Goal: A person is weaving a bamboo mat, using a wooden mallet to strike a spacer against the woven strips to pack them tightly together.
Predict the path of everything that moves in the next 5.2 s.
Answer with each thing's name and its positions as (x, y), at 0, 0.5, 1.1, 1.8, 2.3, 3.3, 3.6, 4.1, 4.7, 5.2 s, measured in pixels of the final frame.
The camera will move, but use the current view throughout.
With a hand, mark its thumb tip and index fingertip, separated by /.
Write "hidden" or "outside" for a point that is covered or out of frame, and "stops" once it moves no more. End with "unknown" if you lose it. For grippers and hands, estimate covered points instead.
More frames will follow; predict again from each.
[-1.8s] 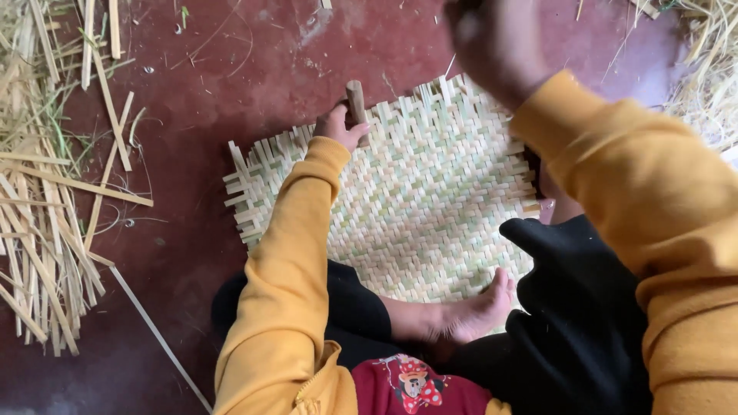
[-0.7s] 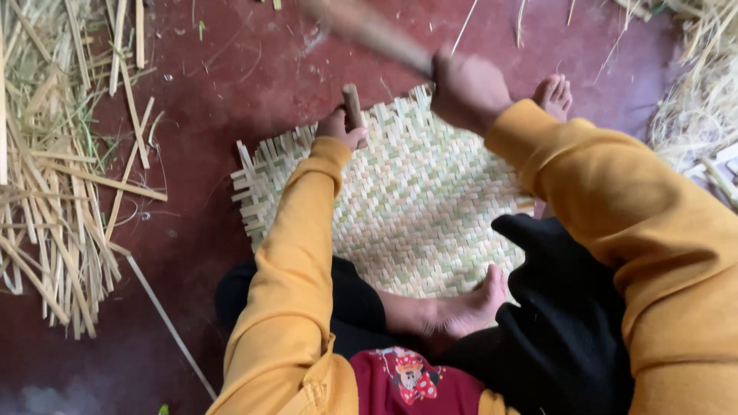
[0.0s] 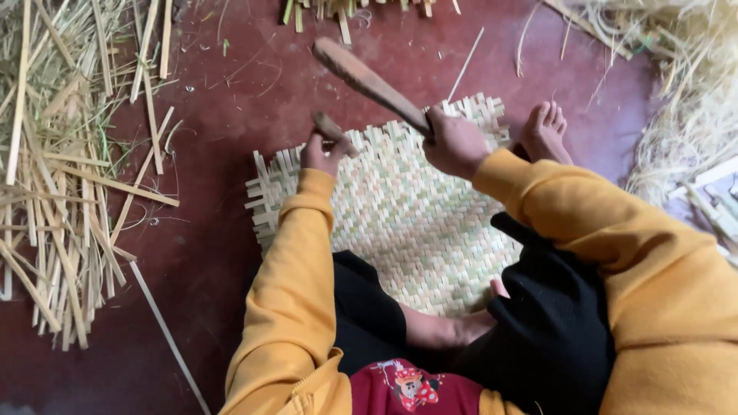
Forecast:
long wooden mallet: (375, 85) (366, 79) (421, 55) (434, 61) (356, 107) (372, 76) (413, 68) (381, 78) (400, 68) (331, 135)
short wooden spacer peg: (334, 134) (345, 139) (342, 139) (345, 136) (347, 137) (325, 151) (328, 151) (331, 151) (308, 145) (312, 162)
left hand: (349, 140)/(336, 132) (354, 151)/(342, 139) (352, 152)/(342, 145) (354, 153)/(343, 143) (355, 156)/(347, 144) (332, 157)/(318, 136) (337, 160)/(327, 145) (335, 159)/(326, 146) (315, 153)/(307, 142) (318, 162)/(307, 150)
right hand: (429, 138)/(433, 127) (419, 138)/(424, 126) (427, 97)/(431, 78) (424, 89)/(429, 76) (425, 125)/(432, 114) (413, 121)/(415, 111) (416, 92)/(414, 72) (406, 94)/(413, 93) (420, 91)/(418, 73) (387, 142)/(394, 132)

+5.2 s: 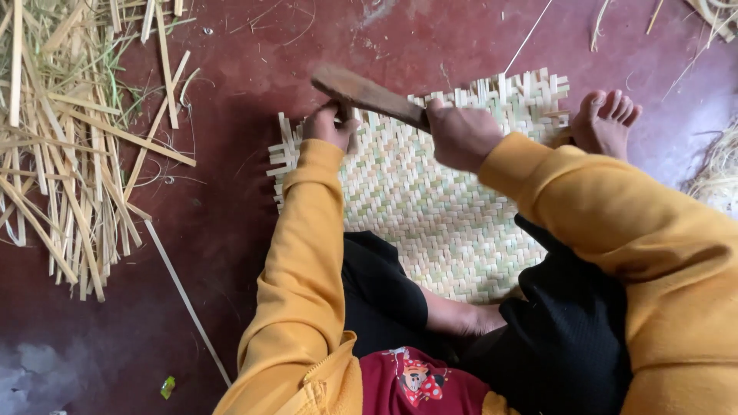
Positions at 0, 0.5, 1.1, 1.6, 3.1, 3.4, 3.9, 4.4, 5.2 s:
long wooden mallet: (375, 98) (446, 31) (427, 34) (362, 50) (337, 99) (391, 46) (390, 46) (445, 30) (406, 96)
short wooden spacer peg: (347, 124) (312, 120) (325, 124) (330, 121) (315, 124) (331, 123) (335, 125) (335, 125) (354, 124)
left hand: (353, 126)/(344, 111) (321, 127)/(317, 120) (330, 132)/(321, 116) (334, 127)/(326, 113) (319, 131)/(312, 121) (337, 128)/(331, 118) (343, 130)/(333, 120) (341, 133)/(336, 122) (366, 130)/(355, 123)
right hand: (434, 113)/(442, 104) (457, 75)/(462, 63) (426, 63)/(425, 45) (401, 81)/(408, 76) (395, 120)/(403, 122) (426, 92)/(430, 88) (408, 100)/(409, 80) (444, 57)/(453, 42) (487, 118)/(486, 103)

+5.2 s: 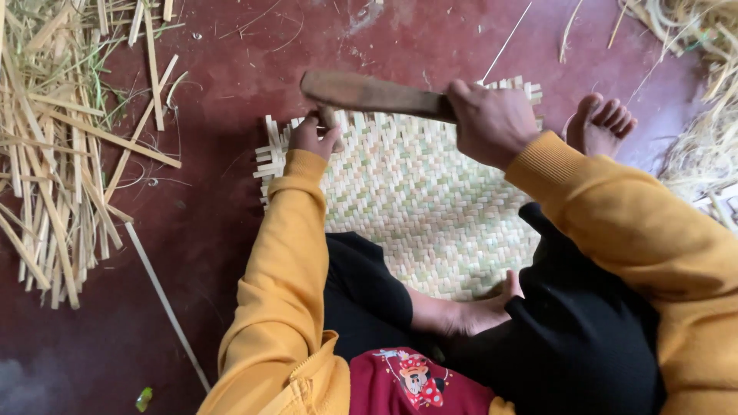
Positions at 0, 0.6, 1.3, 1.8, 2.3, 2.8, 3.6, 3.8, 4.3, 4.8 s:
long wooden mallet: (383, 96) (570, 27) (577, 27) outside outside (544, 34) (546, 2) outside outside outside
short wooden spacer peg: (331, 124) (447, 79) (504, 66) (514, 63) (511, 61) (508, 70) (482, 64) (483, 69) (482, 66) (507, 69)
left hand: (343, 130)/(332, 124) (458, 77)/(439, 66) (518, 72)/(500, 36) (518, 71)/(516, 44) (515, 71)/(513, 44) (517, 72)/(509, 50) (487, 72)/(485, 47) (487, 75)/(486, 48) (488, 72)/(487, 53) (511, 78)/(508, 49)
right hand: (461, 118)/(459, 103) (541, 116)/(554, 122) (557, 115)/(578, 118) outside (627, 41)/(644, 34) (584, 86)/(601, 80) (596, 47)/(608, 49) (624, 38)/(630, 37) (648, 25)/(655, 23) (657, 38)/(677, 19)

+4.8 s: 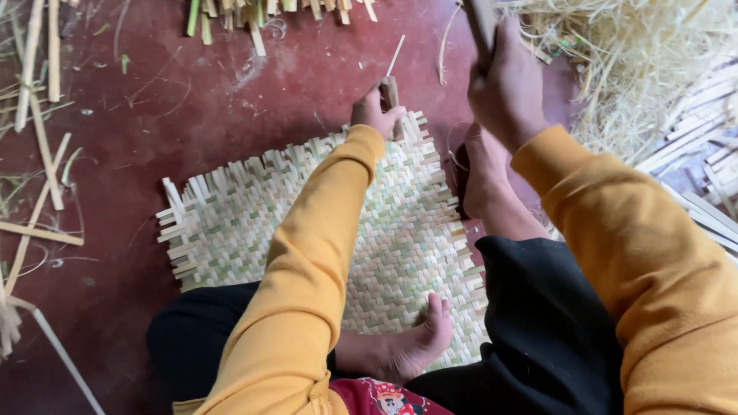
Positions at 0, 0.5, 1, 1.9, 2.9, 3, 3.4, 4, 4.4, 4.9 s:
long wooden mallet: (480, 25) (408, 85) (435, 33) (428, 30) (473, 14) (472, 19) (447, 27) (441, 29) (453, 7) (350, 55)
short wooden spacer peg: (392, 106) (395, 114) (380, 105) (375, 114) (361, 121) (362, 120) (364, 118) (338, 116) (345, 125) (346, 126)
left hand: (397, 113)/(388, 89) (405, 112)/(391, 102) (387, 111)/(381, 98) (383, 120)/(372, 104) (366, 128)/(355, 114) (367, 127)/(358, 113) (369, 126)/(360, 113) (346, 123)/(340, 116) (350, 132)/(340, 117) (355, 133)/(341, 118)
right hand: (485, 68)/(492, 52) (467, 120)/(474, 113) (472, 73)/(480, 69) (466, 99)/(471, 83) (477, 36)/(466, 9) (470, 46)/(466, 29) (454, 63)/(461, 57) (462, 67)/(458, 56) (448, 28)/(439, 25) (425, 100)/(426, 92)

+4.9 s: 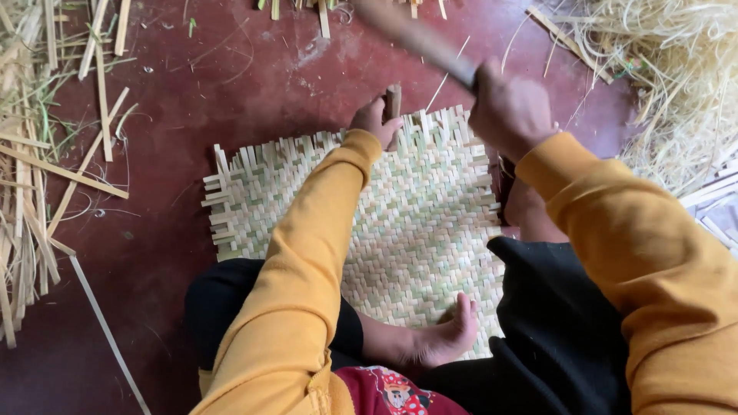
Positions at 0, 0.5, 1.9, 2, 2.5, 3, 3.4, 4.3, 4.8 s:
long wooden mallet: (417, 41) (444, 43) (417, 78) (414, 76) (425, 69) (406, 81) (403, 78) (379, 109) (379, 84)
short wooden spacer peg: (392, 114) (393, 117) (334, 136) (345, 128) (355, 121) (339, 136) (350, 137) (371, 138) (371, 126)
left hand: (400, 123)/(387, 106) (397, 121)/(392, 101) (350, 135)/(333, 133) (362, 131)/(345, 127) (361, 116)/(350, 105) (342, 137)/(336, 126) (356, 134)/(344, 113) (374, 132)/(368, 119) (375, 134)/(366, 121)
right hand: (486, 99)/(488, 91) (493, 95)/(501, 98) (454, 145)/(473, 144) (439, 145)/(458, 135) (433, 130)/(450, 129) (430, 151)/(442, 129) (436, 152)/(444, 128) (441, 122)/(449, 124) (448, 109)/(456, 112)

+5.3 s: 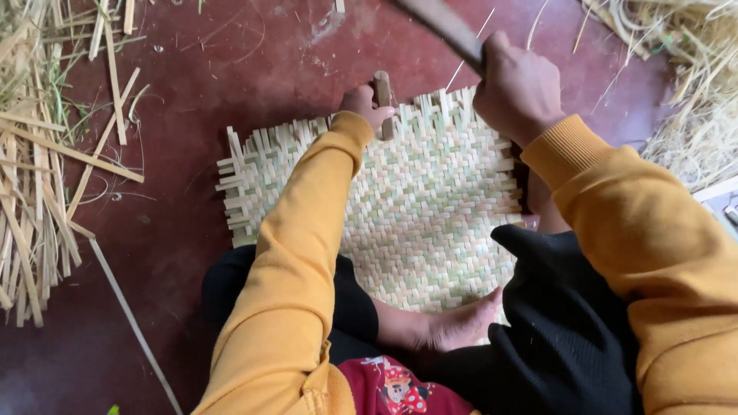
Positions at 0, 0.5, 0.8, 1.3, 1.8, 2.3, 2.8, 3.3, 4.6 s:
long wooden mallet: (444, 28) (558, 5) (434, 73) (514, 16) outside (431, 8) (455, 2) (391, 27) (349, 82)
short wooden spacer peg: (384, 105) (407, 97) (406, 102) (360, 96) (362, 107) (368, 106) (365, 106) (358, 103) (351, 116)
left hand: (389, 111)/(383, 95) (411, 105)/(405, 91) (409, 104)/(405, 87) (365, 105)/(359, 94) (365, 114)/(356, 104) (371, 117)/(363, 101) (367, 116)/(362, 100) (364, 115)/(352, 101) (355, 125)/(344, 108)
right hand: (493, 63)/(495, 67) (563, 29)/outside (507, 93)/(512, 93) (533, 57)/(535, 45) (492, 26)/outside (456, 46)/(461, 47) (467, 46)/(471, 40) (453, 103)/(460, 91) (415, 122)/(414, 107)

